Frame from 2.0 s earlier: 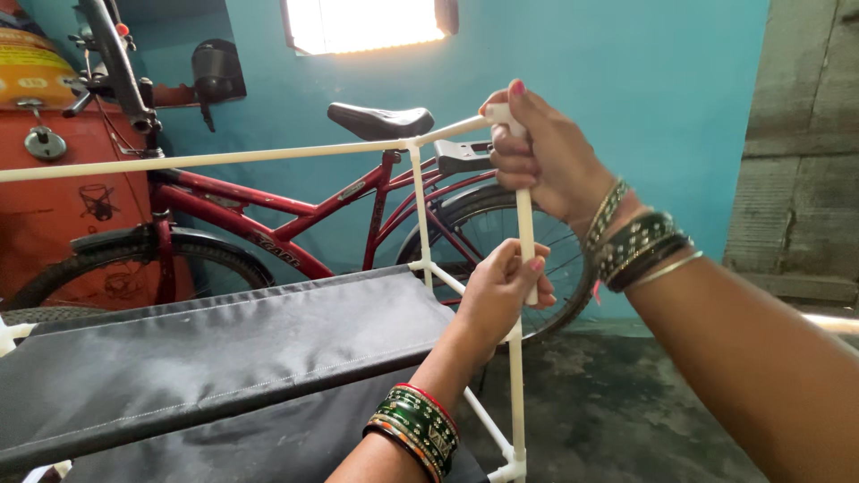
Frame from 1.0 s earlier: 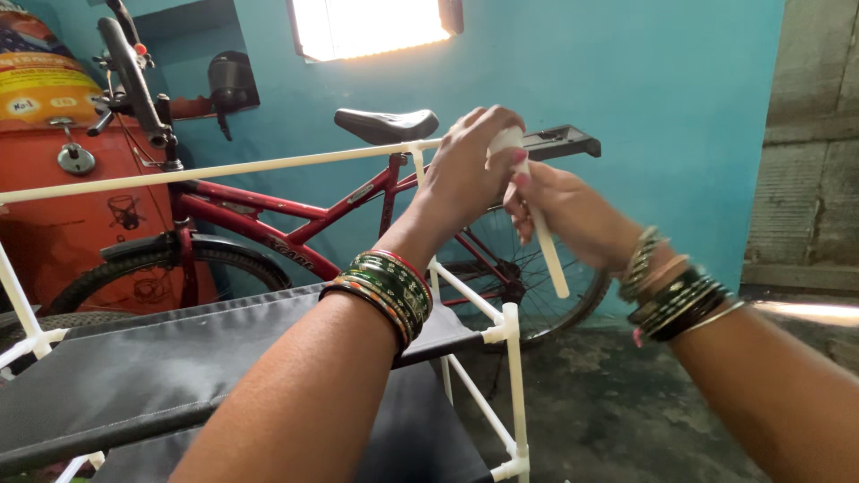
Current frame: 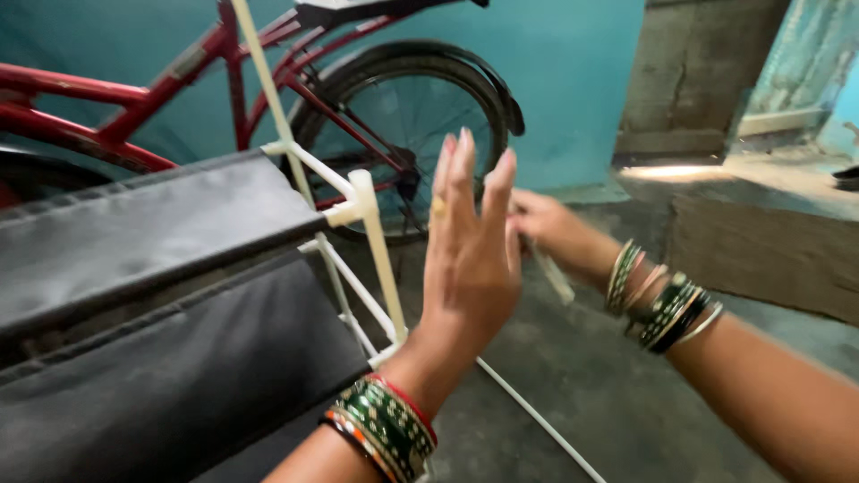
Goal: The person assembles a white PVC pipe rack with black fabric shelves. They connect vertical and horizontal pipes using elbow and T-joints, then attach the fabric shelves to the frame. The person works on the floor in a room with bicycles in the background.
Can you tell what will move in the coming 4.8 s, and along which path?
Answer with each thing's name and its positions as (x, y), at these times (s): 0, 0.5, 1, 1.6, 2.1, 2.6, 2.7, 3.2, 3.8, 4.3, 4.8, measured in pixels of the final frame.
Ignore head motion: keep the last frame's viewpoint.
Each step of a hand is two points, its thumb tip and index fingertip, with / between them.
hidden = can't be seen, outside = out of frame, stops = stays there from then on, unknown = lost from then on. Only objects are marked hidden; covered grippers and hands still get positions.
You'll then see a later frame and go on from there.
short white pipe: (541, 258) (546, 390) (569, 455) (572, 437) (554, 420) (548, 386) (549, 382) (555, 386) (559, 385) (562, 373) (558, 355)
long white pipe: (540, 420) (540, 420) (540, 420) (540, 420) (533, 390) (539, 371) (541, 371) (559, 387) stops
left hand: (507, 228)/(507, 164) (534, 459)/(524, 393) outside/(521, 429) (518, 470)/(508, 424) (505, 450)/(493, 416) (517, 435)/(501, 399) (518, 429)/(503, 394) (535, 423)/(531, 387) (546, 413)/(543, 399) (562, 397)/(550, 381) (562, 401)/(557, 365)
right hand: (503, 220)/(483, 207) (532, 388)/(524, 368) (556, 461)/(557, 443) (552, 442)/(547, 438) (535, 429)/(526, 417) (538, 404)/(518, 380) (544, 405)/(524, 380) (550, 397)/(550, 363) (550, 407)/(546, 370) (549, 395)/(551, 358) (561, 370)/(561, 331)

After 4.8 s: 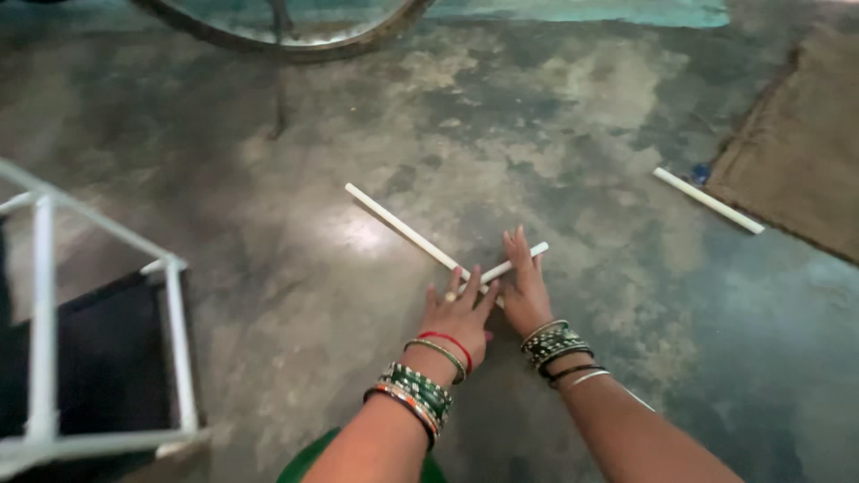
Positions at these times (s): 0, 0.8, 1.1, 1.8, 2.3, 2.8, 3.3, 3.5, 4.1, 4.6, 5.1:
white pipe rack with black fabric shelves: (74, 349) (74, 349) (74, 349) (74, 349) (74, 349) (74, 349) (74, 349) (74, 349) (74, 349) (74, 349) outside
short white pipe: (499, 270) (476, 221) (480, 229) (502, 392) outside outside outside outside outside hidden hidden
short white pipe: (707, 200) (688, 217) (516, 251) (509, 320) (475, 462) outside outside outside outside hidden hidden
long white pipe: (499, 298) (499, 298) (499, 298) (499, 298) (467, 394) (465, 482) (465, 482) (465, 482) (465, 482) hidden hidden
left hand: (487, 337)/(495, 283) (487, 342)/(494, 281) (489, 338)/(498, 279) (426, 366)/(425, 321) (404, 406)/(403, 353) (415, 421)/(407, 376) (416, 416)/(412, 361) (387, 379)/(381, 319) unknown
right hand: (506, 282)/(519, 229) (661, 211)/(676, 203) (514, 259)/(519, 243) (500, 304)/(507, 291) (455, 346)/(474, 337) (461, 350)/(487, 327) (443, 347)/(466, 314) (408, 321)/(426, 277) unknown

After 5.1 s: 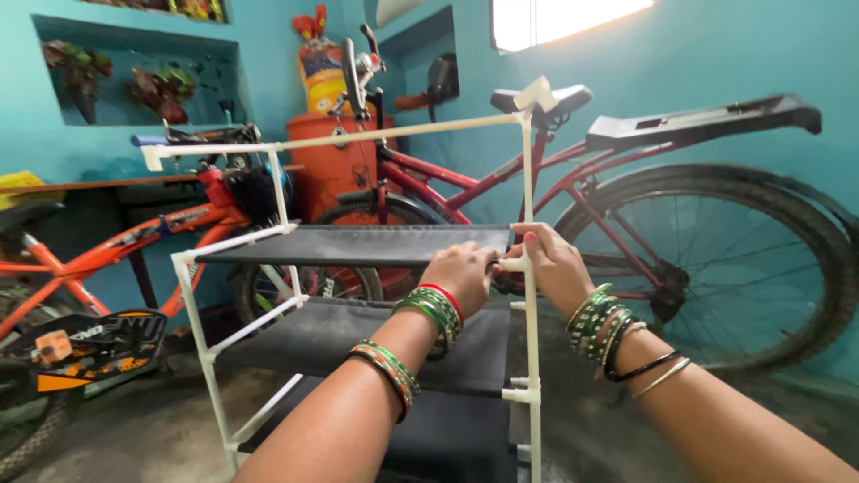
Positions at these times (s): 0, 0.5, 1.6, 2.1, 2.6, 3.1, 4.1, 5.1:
white pipe rack with black fabric shelves: (376, 335) (394, 336) (384, 332) (368, 333) (368, 334) (352, 340) stops
medium-length white pipe: (530, 109) (530, 109) (522, 115) (433, 117) (429, 117) (333, 117) (320, 122) (308, 126)
white plastic corner connector: (536, 95) (536, 95) (514, 99) (353, 117) (344, 118) (200, 127) (193, 138) (170, 144)
left hand: (492, 267)/(494, 254) (505, 271)/(502, 267) (420, 284)/(446, 265) (325, 261)/(337, 252) (380, 284)/(384, 269) (251, 272)/(260, 263) (433, 148)/(420, 139) (374, 101)/(385, 103)
right hand: (528, 235)/(514, 233) (528, 256)/(521, 256) (502, 260)/(502, 265) (435, 264)/(446, 238) (492, 238)/(494, 237) (445, 254)/(451, 258) (431, 119)/(424, 102) (422, 118)/(416, 109)

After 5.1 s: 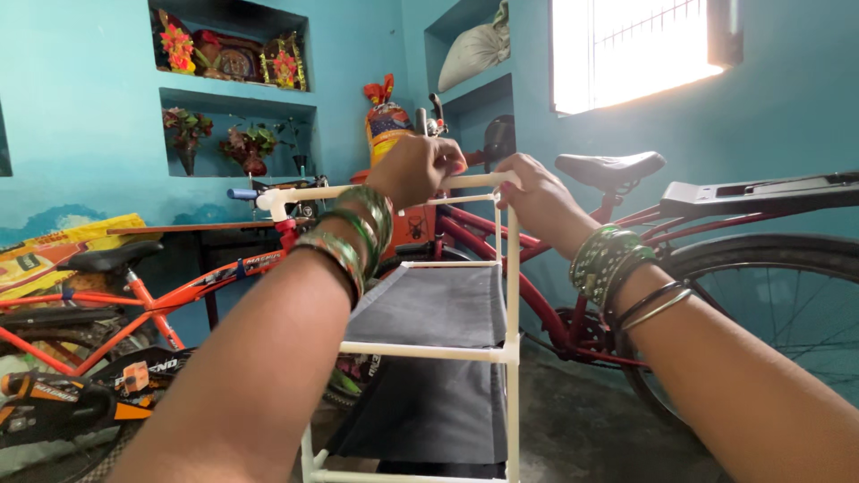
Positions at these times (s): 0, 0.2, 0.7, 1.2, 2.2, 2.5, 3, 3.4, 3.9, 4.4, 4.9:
medium-length white pipe: (392, 188) (397, 186) (399, 187) (399, 189) (395, 188) (398, 192) (368, 194) (414, 200) (603, 248) (710, 394) outside
white plastic corner connector: (274, 203) (275, 204) (279, 193) (277, 193) (272, 202) (281, 210) (243, 232) (355, 323) (595, 409) outside outside
left hand: (456, 167)/(465, 167) (462, 194)/(453, 176) (465, 186)/(468, 176) (454, 187)/(454, 188) (437, 183)/(428, 178) (436, 196)/(433, 184) (393, 183)/(401, 200) (426, 176)/(443, 177) (605, 213)/(617, 216) (737, 433)/(756, 416) outside
right hand: (501, 183)/(495, 173) (506, 180)/(498, 173) (507, 184)/(499, 178) (506, 185)/(501, 177) (507, 185)/(500, 178) (508, 186)/(503, 177) (510, 188)/(504, 178) (516, 210)/(525, 165) (596, 376)/(567, 370) outside outside

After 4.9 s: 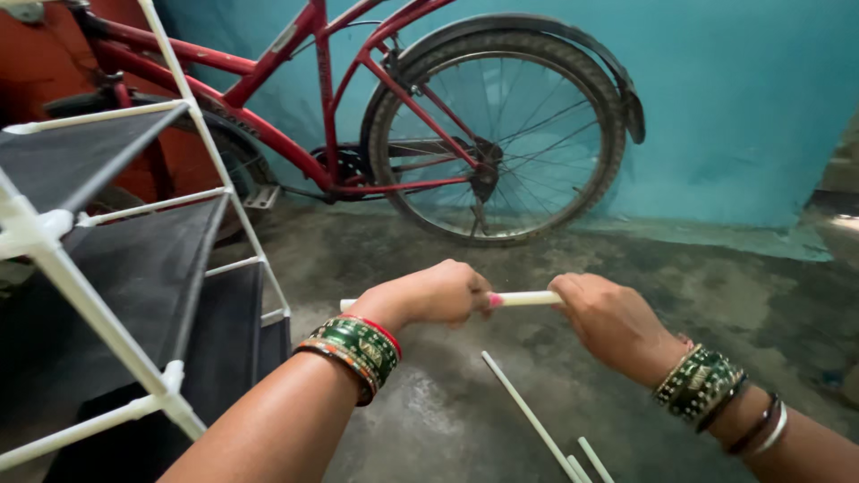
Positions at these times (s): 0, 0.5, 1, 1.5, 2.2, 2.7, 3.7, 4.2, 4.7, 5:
medium-length white pipe: (454, 302) (439, 299) (496, 400) (479, 392) (582, 437) (595, 471) hidden hidden hidden hidden
white plastic corner connector: (569, 295) (596, 333) (593, 422) (605, 436) (597, 436) (597, 436) hidden hidden hidden hidden
left hand: (500, 302)/(489, 307) (480, 302)/(469, 305) (514, 417)/(523, 420) (493, 406)/(511, 406) (494, 414)/(504, 403) (495, 405)/(501, 387) outside outside (104, 96)/(106, 92) (80, 96)/(92, 98)
right hand: (554, 309)/(560, 294) (586, 343)/(578, 329) (585, 432)/(591, 418) (593, 432)/(608, 410) (605, 462)/(606, 454) (588, 462)/(594, 444) (144, 151)/(123, 102) (104, 138)/(117, 144) (105, 192)/(117, 126) (97, 189)/(104, 135)

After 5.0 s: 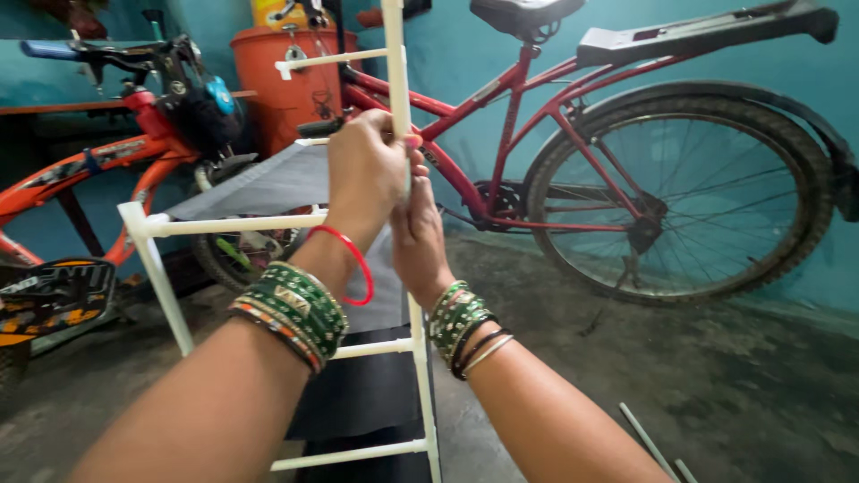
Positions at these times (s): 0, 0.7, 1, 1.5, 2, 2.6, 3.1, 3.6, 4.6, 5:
left hand: (409, 132)/(413, 134) (415, 112)/(421, 122) (397, 142)/(407, 148) (385, 187)/(381, 183) (387, 190)/(387, 195) (385, 190)/(384, 199) (393, 212)/(383, 204) (385, 198)/(383, 194) (388, 218)/(375, 222) (379, 217)/(379, 218)
right hand: (396, 196)/(409, 159) (401, 196)/(406, 176) (404, 197)/(399, 183) (374, 82)/(375, 89) (384, 42)/(394, 108) (360, 62)/(390, 121) (362, 101)/(377, 122) (376, 75)/(406, 131) (369, 85)/(397, 133) (376, 97)/(387, 118)

